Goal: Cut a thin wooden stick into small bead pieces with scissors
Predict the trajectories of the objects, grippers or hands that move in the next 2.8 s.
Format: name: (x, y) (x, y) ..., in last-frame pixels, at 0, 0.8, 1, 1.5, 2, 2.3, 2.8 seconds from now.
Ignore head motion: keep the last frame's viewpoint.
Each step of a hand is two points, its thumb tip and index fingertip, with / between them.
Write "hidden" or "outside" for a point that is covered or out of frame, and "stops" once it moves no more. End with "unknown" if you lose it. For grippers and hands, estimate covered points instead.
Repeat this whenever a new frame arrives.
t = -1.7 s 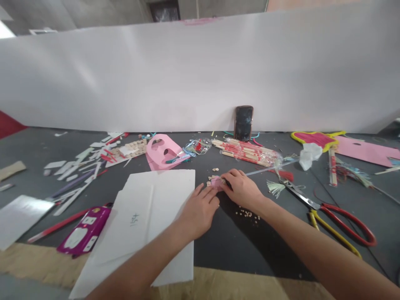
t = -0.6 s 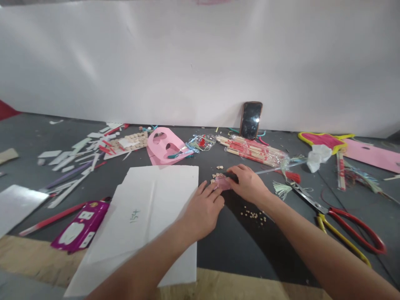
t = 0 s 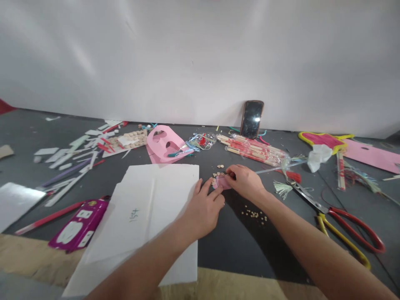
left hand: (218, 205)/(222, 203) (219, 204)/(222, 202) (218, 205)/(222, 203) (218, 205)/(222, 203) (219, 204)/(222, 204) (216, 192)/(220, 193) (234, 217)/(235, 219)
right hand: (229, 175)/(228, 176) (233, 174)/(231, 176) (232, 178)/(234, 179) (230, 177)/(232, 179) (242, 176)/(241, 176) (287, 188)/(274, 184) (232, 187)/(231, 179)

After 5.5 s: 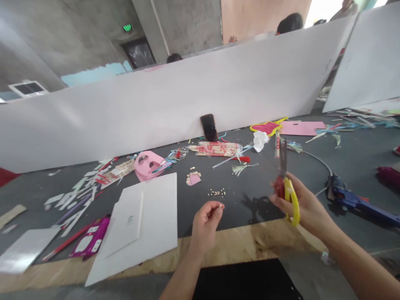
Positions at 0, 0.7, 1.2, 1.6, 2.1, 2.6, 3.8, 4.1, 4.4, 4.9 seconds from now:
scissors with red and yellow handles: (286, 185) (248, 228) (248, 231) (248, 233) (248, 232) (248, 236) stops
small wooden stick piece: (222, 206) (220, 212) (219, 215) (218, 215) (218, 215) (218, 216) (220, 217) (222, 216) (221, 218) (220, 218)
left hand: (222, 207)/(224, 209) (222, 210)/(224, 212) (221, 212)/(224, 216) (222, 212)/(225, 218) (224, 214)/(226, 218) (224, 216)/(228, 222) (227, 216)/(232, 226) (226, 216)/(231, 223) (224, 216)/(229, 226) (226, 216)/(230, 232)
right hand: (271, 193)/(275, 172) (247, 241)/(241, 214) (251, 238)/(239, 214) (249, 236)/(238, 216) (246, 241)/(239, 214) (245, 242)/(237, 216) (242, 242)/(236, 218) (241, 237)/(235, 218) (241, 243)/(237, 218) (240, 244)/(236, 219)

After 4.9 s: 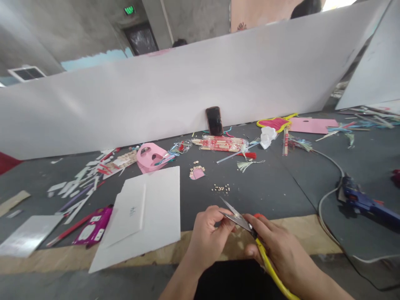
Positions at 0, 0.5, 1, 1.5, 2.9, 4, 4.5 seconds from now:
left hand: (234, 214)/(238, 231) (234, 215)/(237, 216) (234, 214)/(240, 226) (235, 216)/(239, 221) (235, 215)/(240, 227) stops
right hand: (247, 243)/(243, 217) (248, 235)/(244, 215) (242, 251)/(244, 216) (249, 236)/(244, 219) (244, 248)/(244, 216) (250, 238)/(247, 230) (250, 238)/(245, 210)

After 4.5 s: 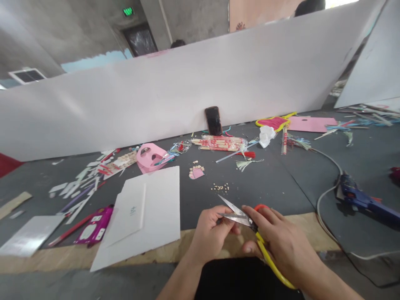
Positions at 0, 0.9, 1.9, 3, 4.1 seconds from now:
left hand: (236, 215)/(241, 226) (234, 213)/(240, 229) (233, 211)/(239, 223) (233, 210)/(239, 216) (234, 212)/(240, 219)
right hand: (248, 235)/(243, 208) (249, 241)/(244, 212) (245, 236)/(241, 215) (245, 234)/(244, 213) (246, 232)/(243, 217)

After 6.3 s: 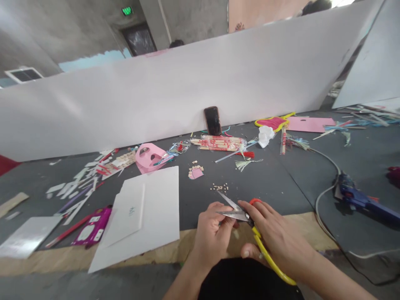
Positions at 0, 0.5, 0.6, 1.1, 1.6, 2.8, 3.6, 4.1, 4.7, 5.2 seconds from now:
small wooden stick piece: (229, 216) (229, 214) (229, 213) (229, 208) (229, 213) (227, 210) (228, 216) (228, 215) (231, 220) (227, 217)
left hand: (235, 211)/(241, 230) (235, 211)/(242, 225) (235, 210)/(242, 224) (232, 207)/(236, 211) (234, 209)/(239, 224) (230, 208)/(236, 212) (231, 213)/(237, 228) (232, 212)/(238, 223) (236, 215)/(243, 222) (233, 214)/(239, 216)
right hand: (242, 239)/(239, 205) (242, 226)/(242, 222) (242, 226)/(242, 219) (245, 230)/(240, 206) (237, 249)/(239, 204) (241, 233)/(238, 205) (243, 258)/(239, 204) (249, 230)/(239, 205) (245, 249)/(244, 205) (245, 230)/(238, 204)

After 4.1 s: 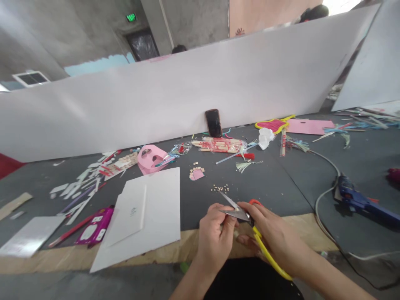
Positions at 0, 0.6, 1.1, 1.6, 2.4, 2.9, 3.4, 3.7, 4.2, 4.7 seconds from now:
right hand: (249, 230)/(239, 206) (246, 249)/(244, 205) (245, 230)/(238, 205) (245, 233)/(237, 208) (247, 234)/(239, 206) (243, 232)/(237, 211) (245, 226)/(236, 213) (242, 240)/(235, 209) (235, 250)/(235, 207) (240, 237)/(236, 211)

